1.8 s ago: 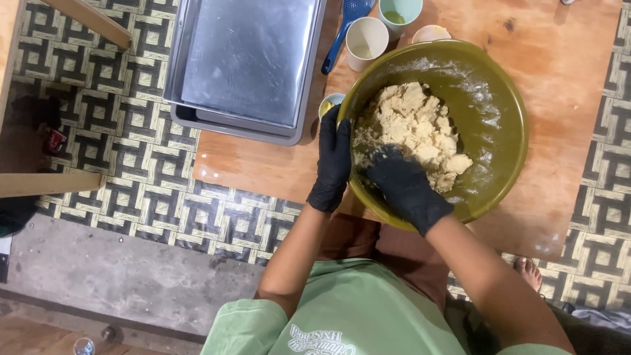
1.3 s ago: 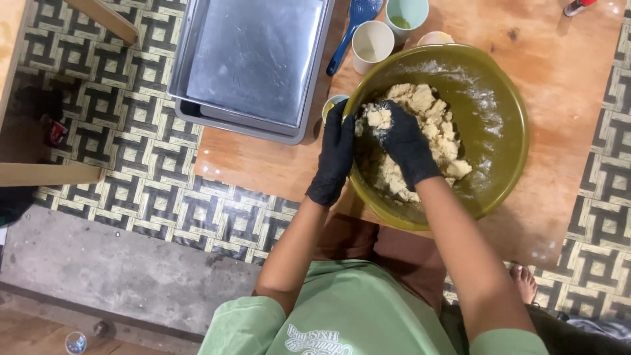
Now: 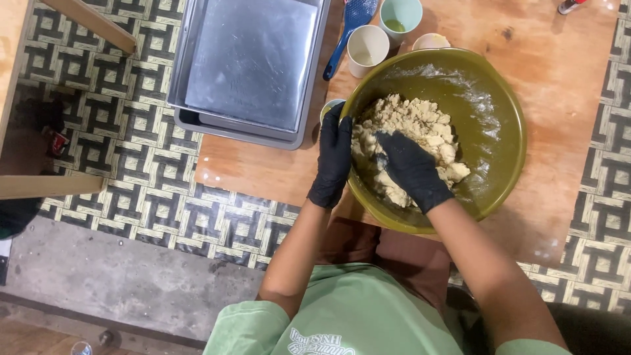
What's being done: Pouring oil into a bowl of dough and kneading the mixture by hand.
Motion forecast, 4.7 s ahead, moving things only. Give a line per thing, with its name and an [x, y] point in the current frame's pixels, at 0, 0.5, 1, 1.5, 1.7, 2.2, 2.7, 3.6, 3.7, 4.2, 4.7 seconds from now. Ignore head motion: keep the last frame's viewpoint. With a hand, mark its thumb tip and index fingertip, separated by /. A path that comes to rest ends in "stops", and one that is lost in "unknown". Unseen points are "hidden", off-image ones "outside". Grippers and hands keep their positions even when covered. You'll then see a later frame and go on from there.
white paper cup: [368, 49] [368, 49] [368, 49] [368, 49] [368, 49] [368, 49] [368, 49] [368, 49] [368, 49] [368, 49] [348, 40]
crumbly pale dough: [408, 146] [401, 144] [417, 141] [463, 121] [468, 116] [441, 127] [426, 134] [435, 130] [438, 129] [444, 146] [444, 146]
left hand: [347, 116]/[342, 101] [346, 115]/[342, 101] [352, 113]/[345, 100] [353, 100]/[346, 86] [350, 103]/[344, 90] [355, 100]/[343, 90] [352, 104]/[346, 91] [344, 110]/[330, 87] [337, 100]/[314, 72] [366, 67]/[349, 9] [367, 55]/[320, 12]
right hand: [381, 163]/[378, 136] [417, 134]/[422, 114] [440, 162]/[435, 133] [449, 153]/[440, 117] [450, 146]/[452, 116] [438, 133]/[436, 147] [389, 198]/[393, 156] [413, 147]/[421, 113] [425, 145]/[420, 120] [432, 140]/[442, 133] [436, 136]/[441, 129]

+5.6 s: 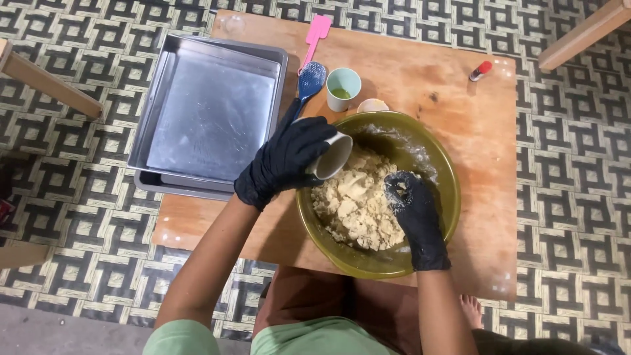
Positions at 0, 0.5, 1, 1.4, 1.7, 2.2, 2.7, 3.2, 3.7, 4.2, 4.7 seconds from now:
white paper cup: [329, 156] [363, 182] [388, 176] [394, 170] [396, 172] [394, 164] [366, 171] [382, 208] [396, 206] [300, 99] [316, 119]
left hand: [336, 179]/[339, 141] [352, 217]/[387, 184] [385, 210]/[423, 185] [407, 186]/[436, 184] [412, 180]/[439, 190] [411, 162]/[441, 177] [380, 140]/[412, 149] [375, 199]/[430, 177] [370, 235]/[441, 164] [315, 118]/[264, 74] [319, 139]/[296, 91]
right hand: [392, 184]/[394, 181] [402, 172]/[406, 167] [430, 169]/[436, 161] [437, 169]/[445, 161] [442, 168]/[448, 161] [445, 166]/[450, 159] [442, 167]/[448, 159] [442, 166]/[447, 159] [439, 167]/[446, 160] stops

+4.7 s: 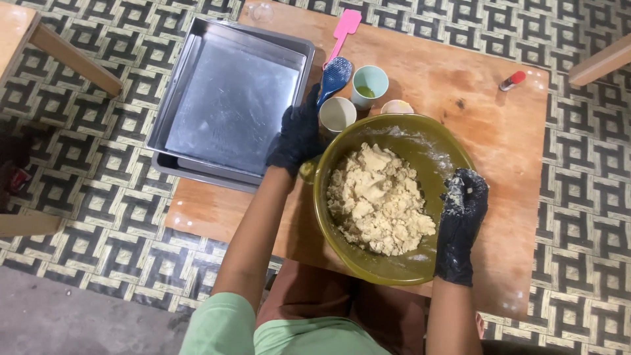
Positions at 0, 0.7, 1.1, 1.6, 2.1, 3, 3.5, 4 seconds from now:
small blue cup of butter: [309, 170] [310, 166] [289, 156] [401, 181] [406, 179] [384, 179] [345, 163] [301, 178]
left hand: [338, 137]/[319, 86] [304, 156]/[315, 134] [311, 177]/[271, 129] [393, 208]/[397, 156] [397, 199]/[405, 145] [389, 205]/[393, 151] [354, 191]/[335, 133] [311, 192]/[290, 163]
right hand: [457, 179]/[463, 171] [427, 186]/[442, 180] [430, 180]/[439, 175] [406, 203]/[400, 188] [393, 203]/[391, 181] [384, 205]/[388, 176] [398, 205]/[405, 175] [381, 222]/[380, 199]

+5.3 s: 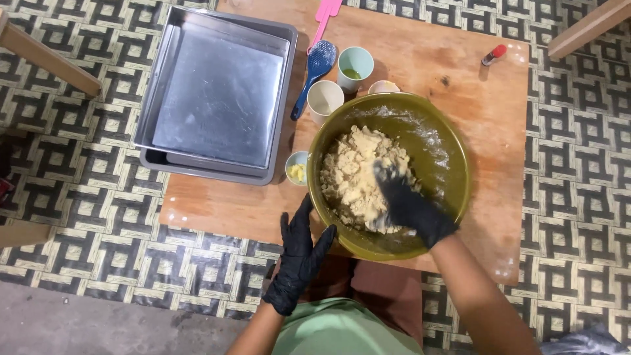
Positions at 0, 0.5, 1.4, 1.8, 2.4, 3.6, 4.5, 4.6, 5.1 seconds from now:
crumbly pale dough: [365, 177] [364, 178] [377, 173] [371, 193] [377, 183] [366, 174] [367, 181] [368, 178] [371, 184]
left hand: [335, 228]/[311, 197] [339, 220]/[308, 194] [340, 223]/[315, 197] [345, 226]/[328, 199] [346, 222]/[326, 198] [334, 221]/[330, 206] [345, 217]/[319, 194] [342, 219]/[322, 196] [342, 222]/[327, 199]
right hand: [405, 192]/[380, 167] [376, 182]/[368, 160] [345, 177]/[333, 163] [377, 187]/[356, 156] [389, 209]/[369, 182] [371, 136]/[359, 123] [367, 162]/[377, 140] [376, 161]/[378, 140] [355, 185]/[344, 159]

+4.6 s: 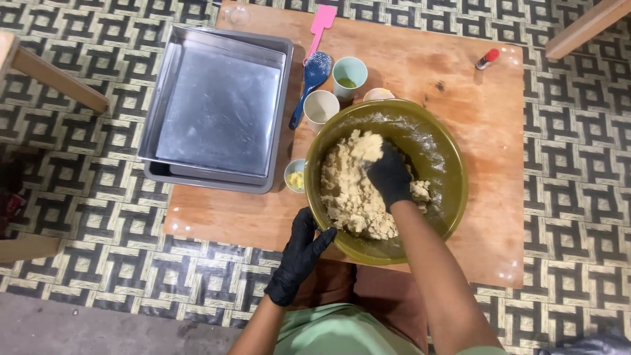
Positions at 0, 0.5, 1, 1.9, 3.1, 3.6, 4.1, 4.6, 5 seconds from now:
crumbly pale dough: [363, 185] [364, 190] [377, 179] [365, 182] stops
right hand: [374, 168]/[374, 148] [352, 193]/[341, 168] [364, 202]/[343, 189] [378, 200]/[369, 165] [388, 182]/[381, 159] [400, 170]/[404, 153] [401, 170]/[400, 151] [392, 179]/[409, 176] [397, 174]/[408, 174]

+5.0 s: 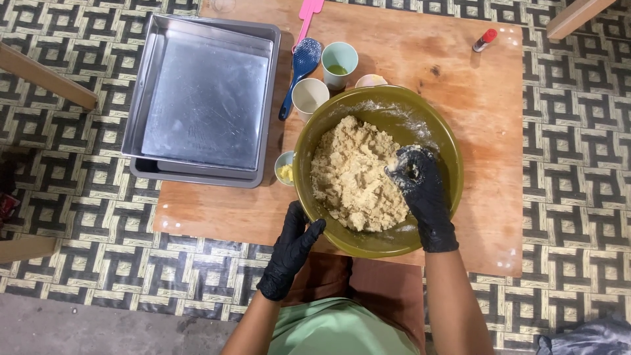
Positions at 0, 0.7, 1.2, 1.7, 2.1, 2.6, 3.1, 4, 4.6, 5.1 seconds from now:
left hand: [331, 217]/[305, 194] [331, 213]/[305, 193] [332, 217]/[306, 192] [331, 217]/[309, 195] [331, 216]/[308, 194] [327, 215]/[310, 196] [319, 220]/[318, 204] [322, 215]/[319, 199] [331, 216]/[309, 196] [326, 217]/[312, 200]
right hand: [388, 167]/[399, 167] [393, 158]/[398, 155] [406, 156]/[410, 129] [406, 156]/[405, 135] [401, 158]/[410, 137] [341, 165]/[362, 130] [372, 163]/[362, 146] [355, 165]/[334, 155] [366, 164]/[366, 128] [376, 220]/[364, 197]

